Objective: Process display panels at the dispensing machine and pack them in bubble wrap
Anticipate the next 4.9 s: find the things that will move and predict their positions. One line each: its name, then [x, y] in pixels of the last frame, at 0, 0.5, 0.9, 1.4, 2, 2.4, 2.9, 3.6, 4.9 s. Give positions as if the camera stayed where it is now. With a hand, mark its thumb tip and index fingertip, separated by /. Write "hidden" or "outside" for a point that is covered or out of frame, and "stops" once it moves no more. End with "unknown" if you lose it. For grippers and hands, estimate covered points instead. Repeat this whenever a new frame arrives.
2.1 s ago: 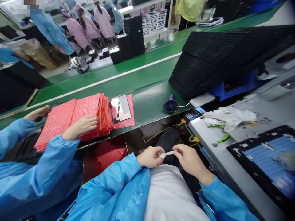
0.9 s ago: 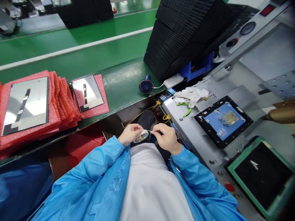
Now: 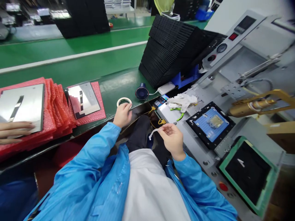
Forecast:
strip of white tape: [153, 132] [144, 129] [139, 129] [134, 126] [101, 98] stops
left hand: [132, 114]/[135, 107] [136, 137]/[143, 136] [133, 136]/[136, 135] [131, 135]/[135, 134] [99, 102]/[102, 102] [99, 106]/[101, 105] stops
right hand: [158, 128]/[162, 127] [146, 124]/[149, 123] [140, 123]/[142, 122] [136, 121]/[138, 120] [105, 93]/[102, 93] [98, 95]/[94, 93] stops

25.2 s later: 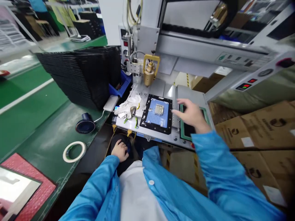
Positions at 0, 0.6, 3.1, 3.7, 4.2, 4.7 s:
blue grid plate with metal handle: [158, 112] [176, 106] hidden [200, 141] [203, 133] [192, 125]
thin black plastic frame: hidden hidden hidden hidden [150, 98] [156, 112]
left hand: [127, 153]/[128, 152] [149, 131]/[151, 122] [72, 111]/[60, 102] unknown
right hand: [168, 111]/[171, 107] [175, 108]/[184, 105] unknown

